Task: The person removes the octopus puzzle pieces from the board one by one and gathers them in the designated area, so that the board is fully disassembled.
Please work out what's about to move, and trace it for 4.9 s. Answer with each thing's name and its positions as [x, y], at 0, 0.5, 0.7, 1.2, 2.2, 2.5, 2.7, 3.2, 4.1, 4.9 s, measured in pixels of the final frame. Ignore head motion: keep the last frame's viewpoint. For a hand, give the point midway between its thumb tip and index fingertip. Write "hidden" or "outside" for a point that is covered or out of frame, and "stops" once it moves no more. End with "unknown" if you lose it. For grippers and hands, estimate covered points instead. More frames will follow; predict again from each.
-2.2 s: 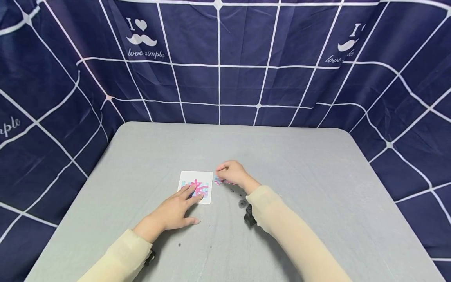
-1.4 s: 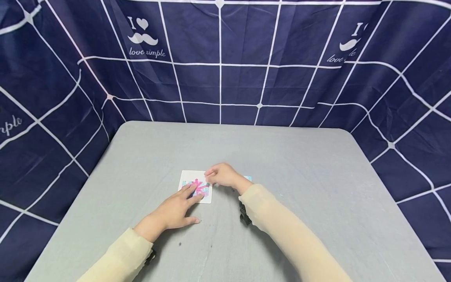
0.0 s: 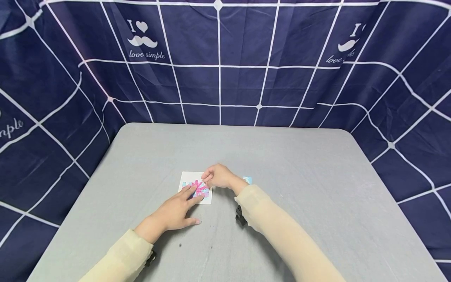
light blue puzzle piece with pink tentacle: [204, 187] [204, 186] [205, 185] [215, 183] [238, 187] [243, 193] [245, 194] stops
right hand: [209, 184] [209, 185] [211, 183] [222, 181] [246, 185] [251, 191] [252, 192] [255, 194] [257, 191] [246, 184]

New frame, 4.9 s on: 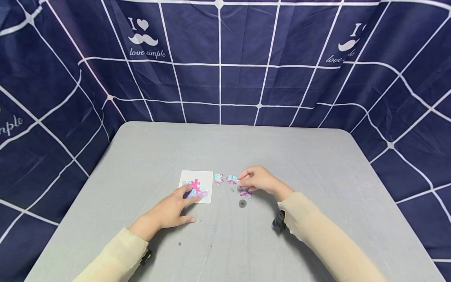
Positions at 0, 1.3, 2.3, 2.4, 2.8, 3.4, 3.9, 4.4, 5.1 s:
bright pink octopus puzzle piece: [196, 185] [196, 185] [196, 185] [196, 185] [194, 184] [195, 183] [206, 176] [216, 179] [228, 188]
right hand: [245, 183] [209, 178] [204, 181] [204, 181] [201, 181] [202, 181] [214, 172] [224, 176] [236, 185]

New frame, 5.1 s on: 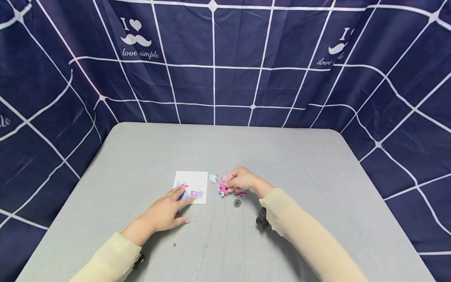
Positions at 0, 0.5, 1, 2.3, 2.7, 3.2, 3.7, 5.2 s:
right hand: [231, 186] [234, 189] [234, 189] [223, 181] [212, 182] [201, 180] [194, 182] [189, 184]

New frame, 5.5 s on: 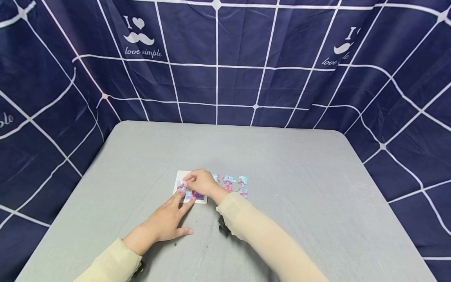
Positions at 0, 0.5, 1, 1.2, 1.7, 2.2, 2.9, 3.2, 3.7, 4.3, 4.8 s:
light blue puzzle piece with pink streak: [182, 186] [186, 181] [197, 175] [202, 176] [210, 182] [215, 188] stops
right hand: [191, 184] [195, 179] [206, 173] [211, 174] [219, 179] [224, 187] [225, 190] [225, 188] [219, 185] [209, 186] [206, 190]

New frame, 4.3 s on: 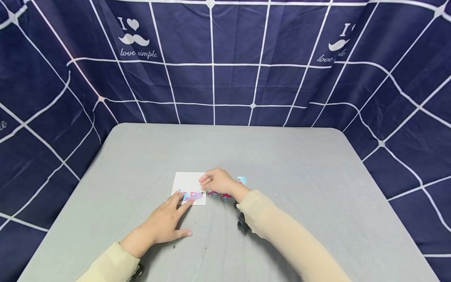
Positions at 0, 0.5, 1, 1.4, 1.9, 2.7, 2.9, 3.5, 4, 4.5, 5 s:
purple and blue corner puzzle piece: [197, 196] [197, 196] [197, 196] [197, 196] [199, 194] [216, 190] [220, 192] [230, 200] [238, 204] [240, 207] [242, 207]
right hand: [206, 187] [203, 190] [203, 189] [203, 192] [205, 192] [223, 186] [228, 189] [239, 196] [246, 202] [247, 204] [250, 206]

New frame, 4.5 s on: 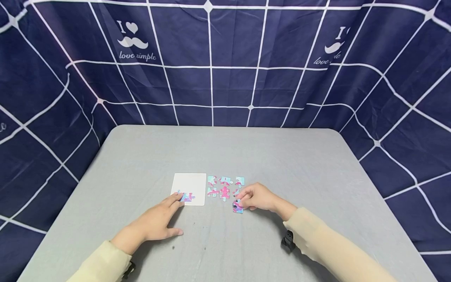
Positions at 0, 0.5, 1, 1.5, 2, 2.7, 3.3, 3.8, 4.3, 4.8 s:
right hand: [245, 204] [249, 206] [249, 206] [250, 205] [250, 205] [242, 197] [221, 191] [206, 191] [199, 194] [196, 196]

